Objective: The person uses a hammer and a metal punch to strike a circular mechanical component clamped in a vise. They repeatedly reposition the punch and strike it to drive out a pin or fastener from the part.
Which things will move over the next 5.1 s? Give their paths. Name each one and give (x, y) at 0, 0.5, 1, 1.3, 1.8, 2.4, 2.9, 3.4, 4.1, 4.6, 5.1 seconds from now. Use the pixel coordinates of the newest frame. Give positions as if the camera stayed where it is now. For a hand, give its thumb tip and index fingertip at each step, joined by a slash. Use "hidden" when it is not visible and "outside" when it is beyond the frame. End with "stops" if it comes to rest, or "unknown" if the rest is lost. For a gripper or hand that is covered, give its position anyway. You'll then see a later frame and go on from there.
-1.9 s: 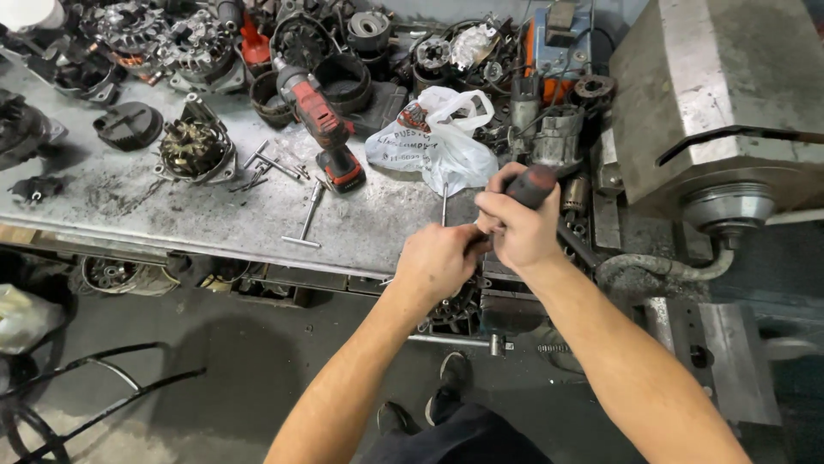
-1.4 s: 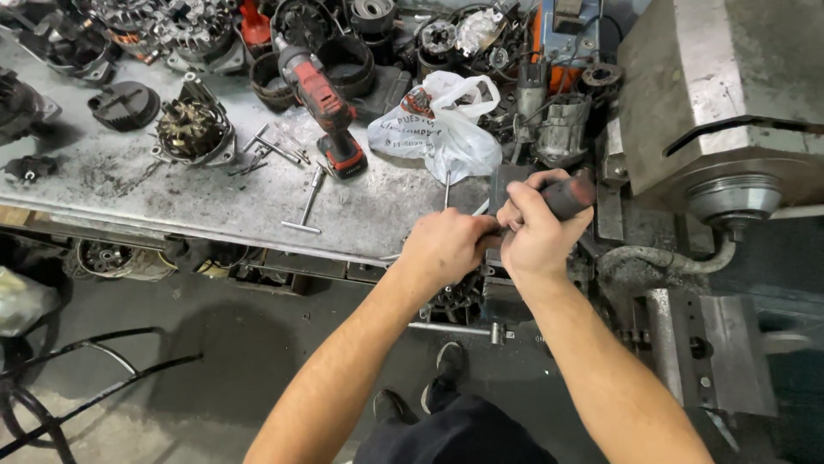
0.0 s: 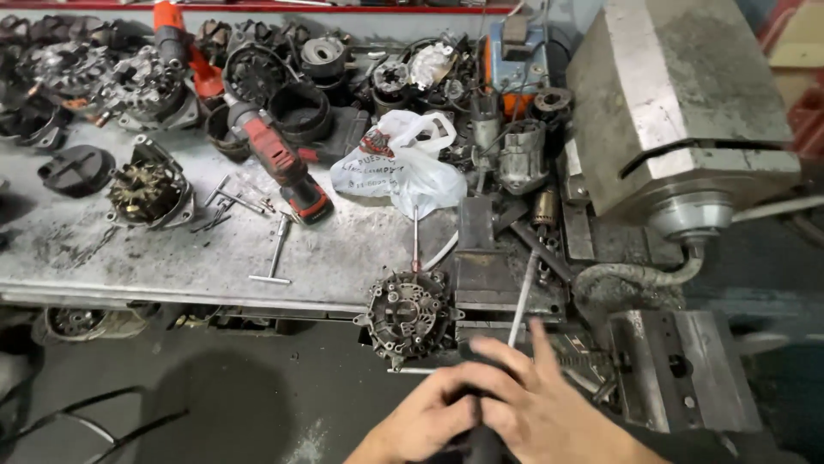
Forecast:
hammer with dark handle: (536, 242) (533, 234) (529, 236) (606, 282) (597, 386) outside (422, 461) (403, 436) (398, 453) (401, 433) (398, 430)
black screwdriver with reddish cap: (476, 419) (352, 409) (254, 350) (271, 288) (276, 225) (248, 245) (252, 229) (254, 213) (271, 209) (258, 236) (262, 235)
long black-handled flat screwdriver: (511, 342) (384, 339) (311, 320) (317, 280) (329, 238) (301, 254) (301, 239) (302, 224) (318, 227) (312, 246) (318, 246)
left hand: (472, 408)/(486, 395) (367, 389)/(373, 374) (282, 341)/(285, 336) (283, 291)/(289, 291) (301, 236)/(300, 237) (272, 253)/(270, 249) (271, 237)/(269, 231) (276, 218)/(276, 220) (291, 219)/(294, 217) (288, 243)/(276, 248) (280, 248)/(284, 234)
right hand: (487, 422)/(492, 409) (546, 267)/(549, 233) (551, 270)/(562, 264) (601, 331)/(619, 313) (576, 436)/(594, 416) outside outside outside/(404, 457) outside outside/(400, 451) outside/(397, 450)

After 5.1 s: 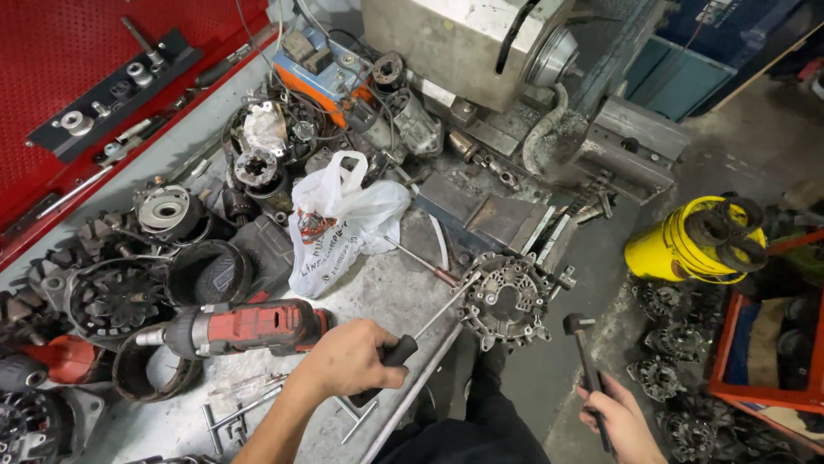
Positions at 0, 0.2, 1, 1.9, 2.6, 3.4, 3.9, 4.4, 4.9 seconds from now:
hammer with dark handle: (587, 365) (587, 361) (589, 357) (576, 367) (571, 364) (656, 420) (637, 417) (627, 409) (633, 420)
black screwdriver with reddish cap: (366, 393) (361, 388) hidden hidden (362, 373) hidden hidden hidden (455, 224)
long black-handled flat screwdriver: (415, 338) (411, 335) (398, 320) (400, 323) (405, 334) hidden hidden hidden (421, 276)
left hand: (396, 378)/(375, 368) (391, 375)/(369, 364) (384, 340)/(374, 337) (392, 343)/(379, 335) (401, 349)/(394, 339) (499, 200)/(490, 227) (506, 202)/(492, 231) (495, 196)/(487, 224) (480, 220)/(473, 237)
right hand: (595, 401)/(581, 382) (594, 393)/(580, 380) (590, 381)/(580, 372) (581, 392)/(571, 383) (576, 389)/(564, 381) (643, 448)/(639, 443) (625, 445)/(622, 442) (617, 438)/(613, 437) (624, 450)/(620, 448)

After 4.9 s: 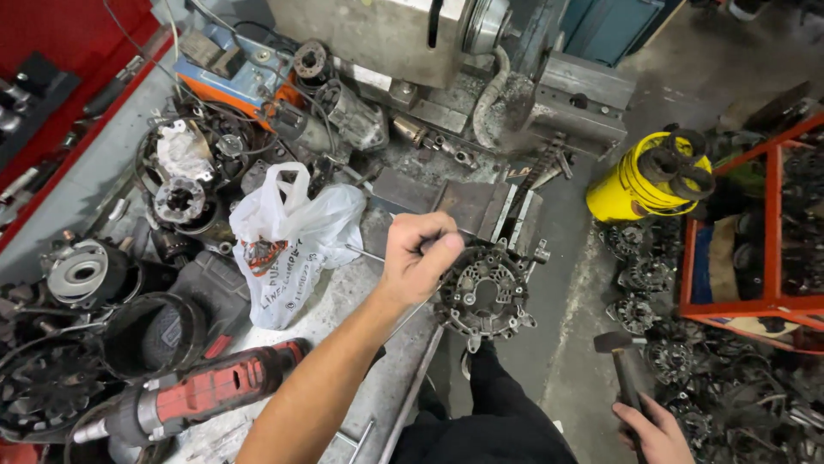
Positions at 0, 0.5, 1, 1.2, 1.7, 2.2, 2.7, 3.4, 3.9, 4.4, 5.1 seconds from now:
hammer with dark handle: (626, 379) (615, 376) (607, 377) (606, 376) (606, 379) (608, 380) (656, 337) (601, 300) (591, 290) (652, 273) (637, 309)
black screwdriver with reddish cap: (430, 246) (434, 234) (444, 240) (444, 239) (448, 242) (474, 249) (490, 257) (497, 258) (499, 260) (495, 257) (495, 269)
left hand: (457, 239)/(452, 256) (433, 236)/(450, 234) (452, 254)/(454, 251) (454, 251)/(456, 252) (459, 257)/(462, 252) (495, 263)/(495, 260) (526, 272)/(494, 283) (526, 276)/(514, 282) (527, 276)/(520, 279) (526, 272)/(505, 280) (510, 257)/(480, 283)
right hand: (622, 410)/(618, 408) (617, 408)/(611, 404) (611, 410)/(604, 406) (610, 408)/(603, 405) (611, 412)/(605, 408) (613, 415)/(609, 415) (675, 389)/(652, 372) (612, 343)/(624, 353) (621, 333)/(636, 360) (637, 328)/(641, 344) (665, 359)/(664, 381)

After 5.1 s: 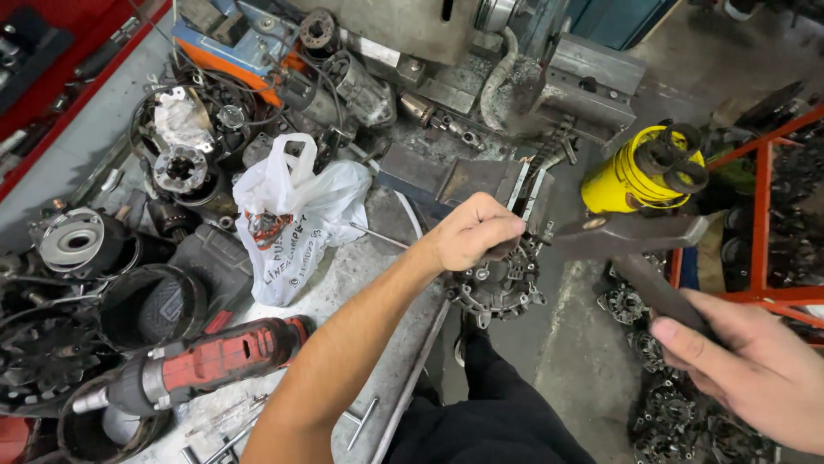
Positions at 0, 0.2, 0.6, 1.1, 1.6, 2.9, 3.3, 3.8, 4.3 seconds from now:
hammer with dark handle: (646, 273) (653, 286) (628, 334) (526, 380) (450, 381) (367, 338) stops
black screwdriver with reddish cap: (502, 242) (490, 235) (452, 212) (372, 341) (340, 404) (407, 322) (356, 335) (346, 342) (349, 348)
long black-handled flat screwdriver: hidden hidden (403, 317) (393, 322) (368, 376) (473, 349) (545, 247) (499, 237) (507, 233)
left hand: (517, 229)/(487, 256) (519, 240)/(486, 257) (483, 214)/(451, 231) (377, 350)/(367, 336) (374, 407)/(349, 412) (406, 325)/(416, 304) (373, 340)/(364, 340) (368, 366)/(339, 349) (444, 271)/(437, 267)
right hand: (666, 331)/(664, 352) (670, 338)/(661, 354) (635, 384)/(622, 374) (537, 399)/(535, 389) (466, 392)/(466, 375) (463, 362)/(456, 332) (548, 265)/(540, 242) (510, 250)/(500, 227) (523, 248)/(503, 234)

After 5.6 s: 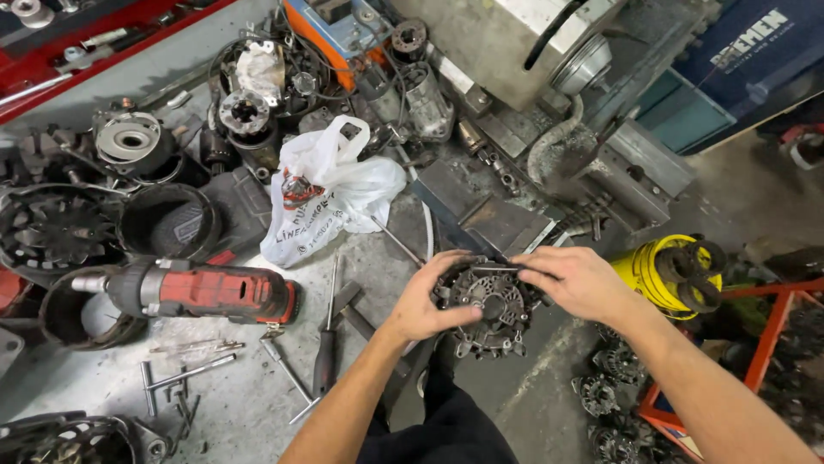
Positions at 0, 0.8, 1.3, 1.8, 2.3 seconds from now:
long black-handled flat screwdriver: (519, 268) (508, 267) (508, 270) (518, 265) (501, 271)
left hand: (480, 321)/(470, 262) (480, 315)/(472, 266) (480, 313)/(472, 267) (481, 319)/(457, 243) (489, 322)/(476, 265)

